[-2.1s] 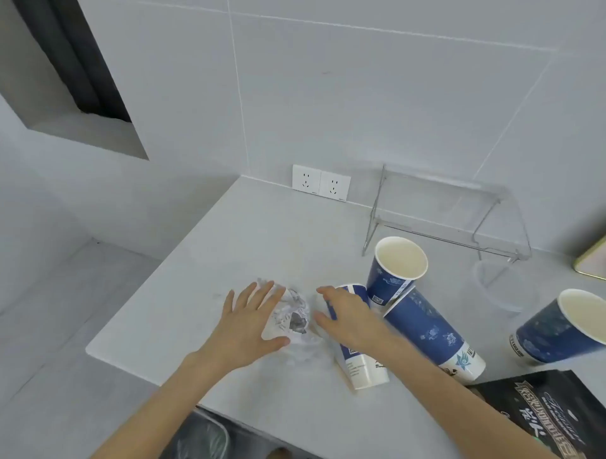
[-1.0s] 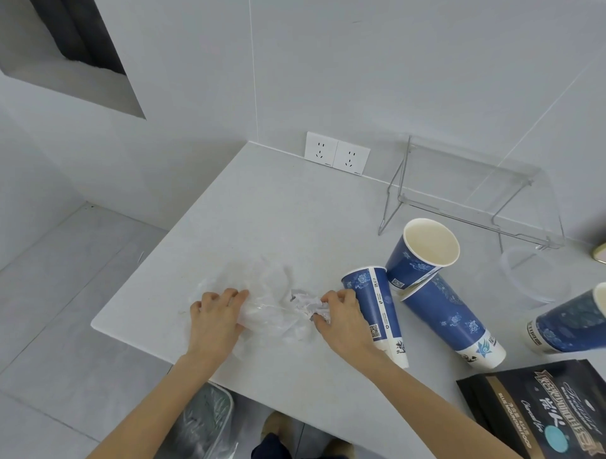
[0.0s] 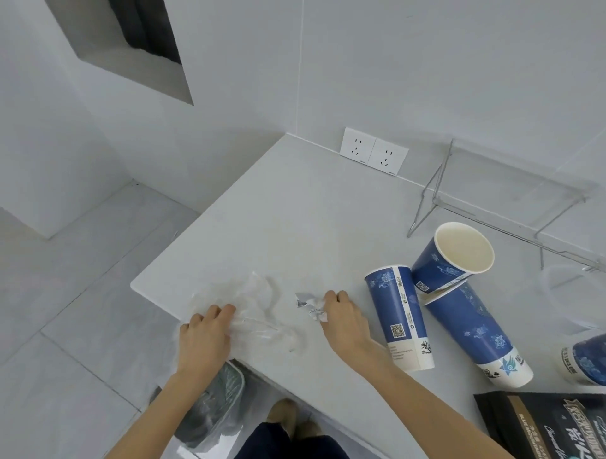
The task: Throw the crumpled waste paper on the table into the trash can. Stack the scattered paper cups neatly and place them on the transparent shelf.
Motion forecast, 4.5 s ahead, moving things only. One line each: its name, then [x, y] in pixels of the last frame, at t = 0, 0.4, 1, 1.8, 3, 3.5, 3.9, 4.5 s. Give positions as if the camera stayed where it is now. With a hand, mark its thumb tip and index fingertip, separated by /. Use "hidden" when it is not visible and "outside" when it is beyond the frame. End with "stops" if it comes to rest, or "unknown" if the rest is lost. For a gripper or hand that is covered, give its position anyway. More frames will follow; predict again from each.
crumpled printed paper: [312, 306] [269, 307] [149, 412] [159, 371] hidden hidden hidden hidden
thin translucent plastic bag: [246, 314] [195, 359] outside [160, 439] [185, 389] [192, 394] stops
left hand: [206, 347]/[222, 322] [152, 410]/[159, 377] outside [127, 423]/[120, 430] [173, 405]/[152, 407] [135, 428]/[107, 406] [114, 421]/[88, 382] [185, 361]/[167, 307]
right hand: [325, 311]/[327, 297] [273, 322]/[274, 317] [164, 417]/[160, 420] [164, 381]/[160, 379] [188, 389]/[190, 366] [153, 414]/[155, 374] [124, 408]/[127, 357] [202, 351]/[210, 296]

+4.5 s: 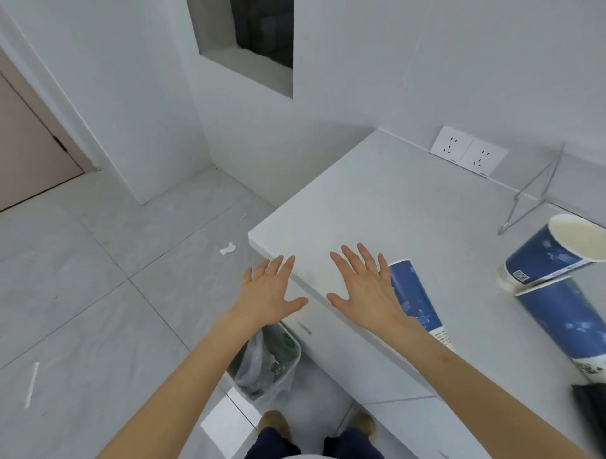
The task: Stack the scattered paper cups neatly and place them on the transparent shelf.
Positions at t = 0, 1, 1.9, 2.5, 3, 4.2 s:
blue paper cup: [417, 303] [457, 297] [480, 239] outside [582, 231] outside
blue paper cup: [551, 253] [551, 253] [551, 253] [551, 253] [551, 253] outside
left hand: [308, 292]/[293, 249] [460, 300]/[428, 268] [501, 213]/[471, 192] outside [577, 244]/[572, 204] outside
right hand: [324, 286]/[332, 244] [472, 303]/[481, 266] [502, 237]/[519, 214] outside [597, 250]/outside outside

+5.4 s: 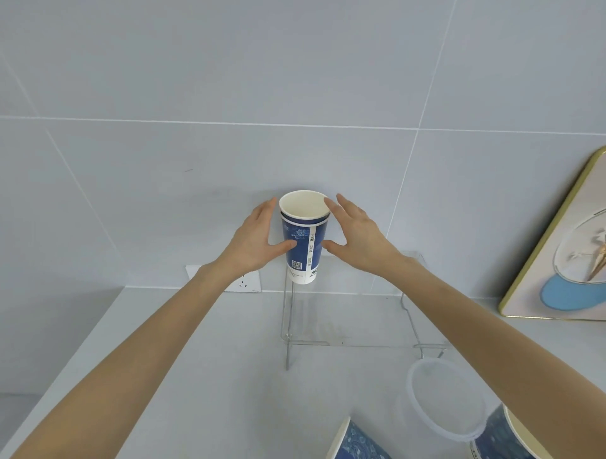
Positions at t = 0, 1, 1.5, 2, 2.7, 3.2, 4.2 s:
blue paper cup: [358, 444] [358, 444] outside [382, 443] [359, 432] [359, 449] [331, 339]
blue paper cup: [507, 438] [507, 438] [538, 450] [552, 421] [451, 356] [372, 430] [329, 291]
left hand: [294, 238]/[273, 193] [377, 421]/[354, 360] outside/[339, 416] [380, 429]/[382, 409] outside/[364, 409] [376, 458]/[329, 397] [332, 321]/[305, 266]
right hand: [322, 239]/[325, 195] [474, 403]/[457, 346] [527, 455]/[521, 432] [575, 423]/[552, 397] [490, 373]/[472, 354] [407, 436]/[378, 412] [366, 315]/[350, 300]

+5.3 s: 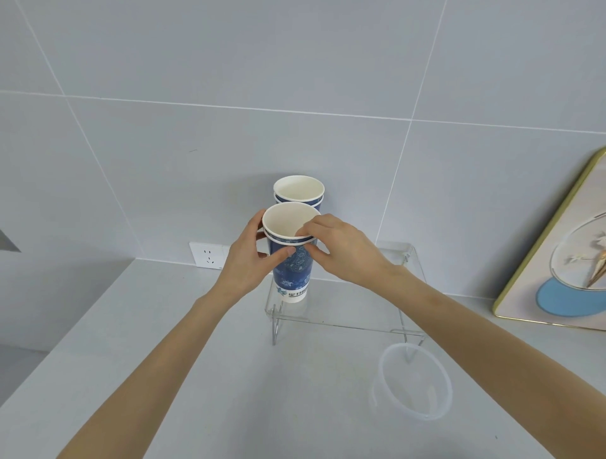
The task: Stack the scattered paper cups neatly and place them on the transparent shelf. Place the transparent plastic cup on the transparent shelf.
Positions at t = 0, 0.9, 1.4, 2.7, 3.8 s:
transparent plastic cup: [410, 386] [410, 386] [410, 386] [404, 363] [358, 266]
left hand: [291, 244]/[274, 207] [296, 284]/[269, 227] [372, 395]/[352, 323] [421, 390]/[384, 322] [373, 285]/[371, 248]
right hand: [309, 242]/[300, 233] [350, 281]/[337, 238] [465, 366]/[451, 322] [451, 391]/[448, 336] [381, 278]/[384, 239]

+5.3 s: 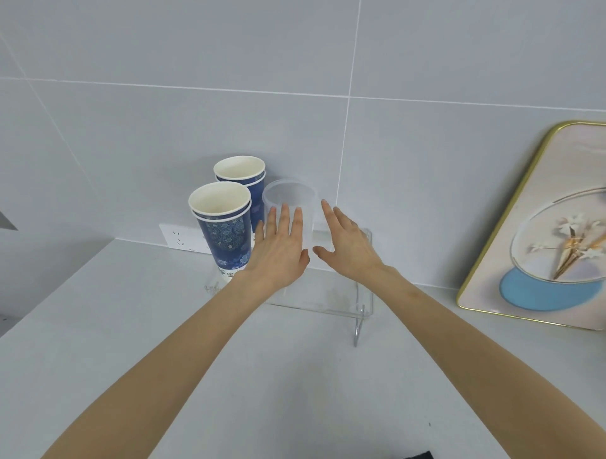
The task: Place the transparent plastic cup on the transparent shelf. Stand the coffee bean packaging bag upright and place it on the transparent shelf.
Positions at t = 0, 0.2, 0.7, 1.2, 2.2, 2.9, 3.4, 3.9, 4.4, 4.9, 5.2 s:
black coffee bean bag: [420, 455] [420, 455] [420, 455] outside outside [324, 406] [319, 387] [325, 384] [326, 379] [338, 264] [342, 226]
left hand: [305, 245]/[295, 204] [303, 268]/[296, 224] [326, 383]/[317, 335] outside/[344, 443] [327, 424]/[326, 410] [291, 361]/[292, 382] [287, 354]/[288, 371] [295, 388]/[290, 369] [293, 371]/[295, 357] [298, 263]/[303, 253] [307, 225]/[310, 221]
right hand: [314, 245]/[325, 198] [331, 277]/[338, 227] [394, 399]/[392, 348] outside [371, 386]/[365, 382] [355, 354]/[368, 330] [354, 382]/[353, 378] [352, 389]/[356, 378] [364, 372]/[359, 392] [381, 266]/[365, 258] [378, 234]/[364, 237]

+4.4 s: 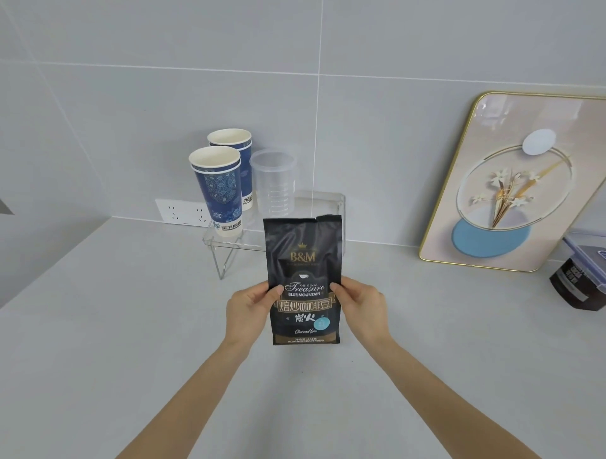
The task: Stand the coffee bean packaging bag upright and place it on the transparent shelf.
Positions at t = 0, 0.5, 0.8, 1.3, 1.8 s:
black coffee bean bag: [304, 281] [309, 184] [314, 164] [319, 172] [323, 166]
left hand: [279, 286]/[281, 279] [280, 194]/[284, 189] [287, 172]/[290, 171] [299, 193]/[297, 185] [303, 203]/[294, 184]
right hand: [335, 283]/[331, 296] [342, 192]/[331, 189] [342, 176]/[332, 180] [345, 182]/[338, 185] [347, 175]/[343, 182]

